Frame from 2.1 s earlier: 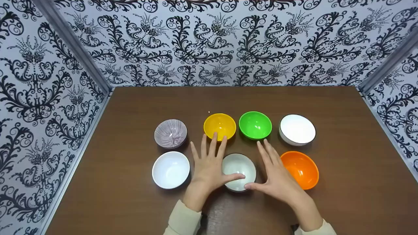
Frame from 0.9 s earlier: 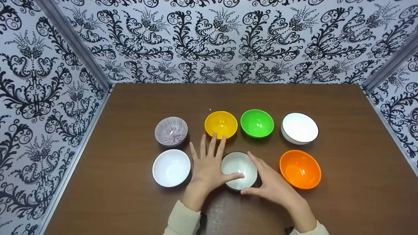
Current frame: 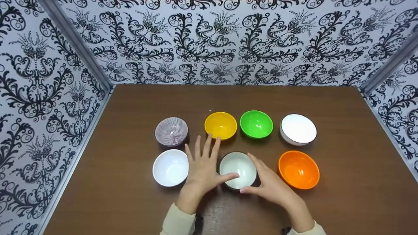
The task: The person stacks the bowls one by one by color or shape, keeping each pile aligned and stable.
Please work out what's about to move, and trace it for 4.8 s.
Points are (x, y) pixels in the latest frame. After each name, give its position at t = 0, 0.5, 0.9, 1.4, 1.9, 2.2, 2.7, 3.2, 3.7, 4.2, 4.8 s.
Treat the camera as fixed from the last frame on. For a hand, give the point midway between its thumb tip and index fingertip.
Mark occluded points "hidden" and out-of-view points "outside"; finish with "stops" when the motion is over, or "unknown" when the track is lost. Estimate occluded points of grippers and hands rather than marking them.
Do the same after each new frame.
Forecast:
plain white bowl: (171, 168) (171, 168) (171, 168) (171, 168) (171, 168) (171, 168) (171, 168) (171, 168) (171, 168) (174, 174) (177, 175)

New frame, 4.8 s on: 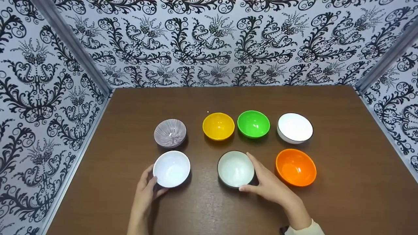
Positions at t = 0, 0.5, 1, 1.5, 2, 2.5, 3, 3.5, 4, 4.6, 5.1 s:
plain white bowl: (172, 169) (174, 169) (178, 168) (185, 163) (202, 159) (213, 154) (221, 158) (224, 158) (228, 158) (233, 159) (236, 162)
left hand: (156, 173) (158, 173) (162, 172) (170, 167) (187, 160) (198, 156) (206, 156) (210, 156) (210, 157) (222, 162) (227, 167)

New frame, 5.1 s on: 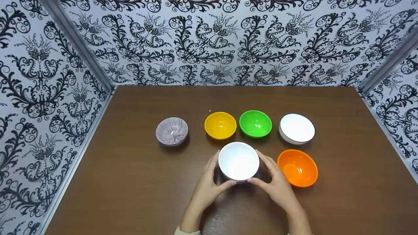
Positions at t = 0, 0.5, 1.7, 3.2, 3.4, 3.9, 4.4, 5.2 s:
left hand: (229, 166) (229, 168) (228, 168) (226, 167) (222, 165) (206, 151) (184, 138) (162, 136)

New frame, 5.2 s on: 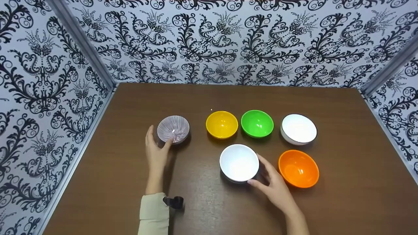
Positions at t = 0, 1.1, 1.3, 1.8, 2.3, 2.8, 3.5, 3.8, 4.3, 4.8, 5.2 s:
purple striped bowl: (173, 130) (173, 130) (173, 130) (174, 131) (180, 135) (185, 135) (203, 134) (212, 136) (225, 141) (239, 147) (242, 149)
left hand: (163, 134) (163, 138) (163, 138) (164, 139) (169, 142) (173, 143) (190, 139) (197, 140) (210, 142) (223, 147) (230, 153)
right hand: (253, 168) (253, 169) (254, 169) (254, 169) (254, 169) (254, 169) (256, 168) (259, 165) (257, 159) (254, 156) (257, 158)

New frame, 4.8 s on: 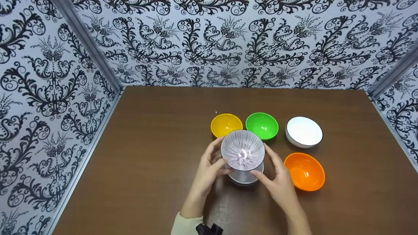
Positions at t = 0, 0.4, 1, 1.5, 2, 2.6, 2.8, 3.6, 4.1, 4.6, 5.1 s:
purple striped bowl: (243, 150) (246, 152) (246, 157) (245, 160) (245, 162) stops
left hand: (227, 150) (234, 156) (235, 162) (234, 165) (233, 167) (233, 167) (233, 168) (233, 168) (234, 169) stops
right hand: (258, 159) (261, 161) (260, 165) (259, 168) stops

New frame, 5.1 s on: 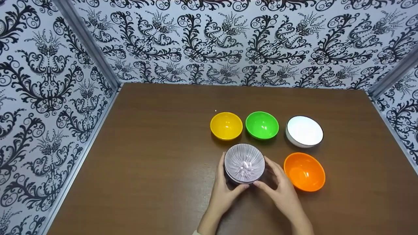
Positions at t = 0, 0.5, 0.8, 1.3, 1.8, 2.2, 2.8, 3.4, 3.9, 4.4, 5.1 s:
right hand: (260, 171) (274, 168) (292, 166) (316, 167) (324, 171) (323, 173) (323, 174) (321, 175) (321, 175) (320, 177) (318, 178)

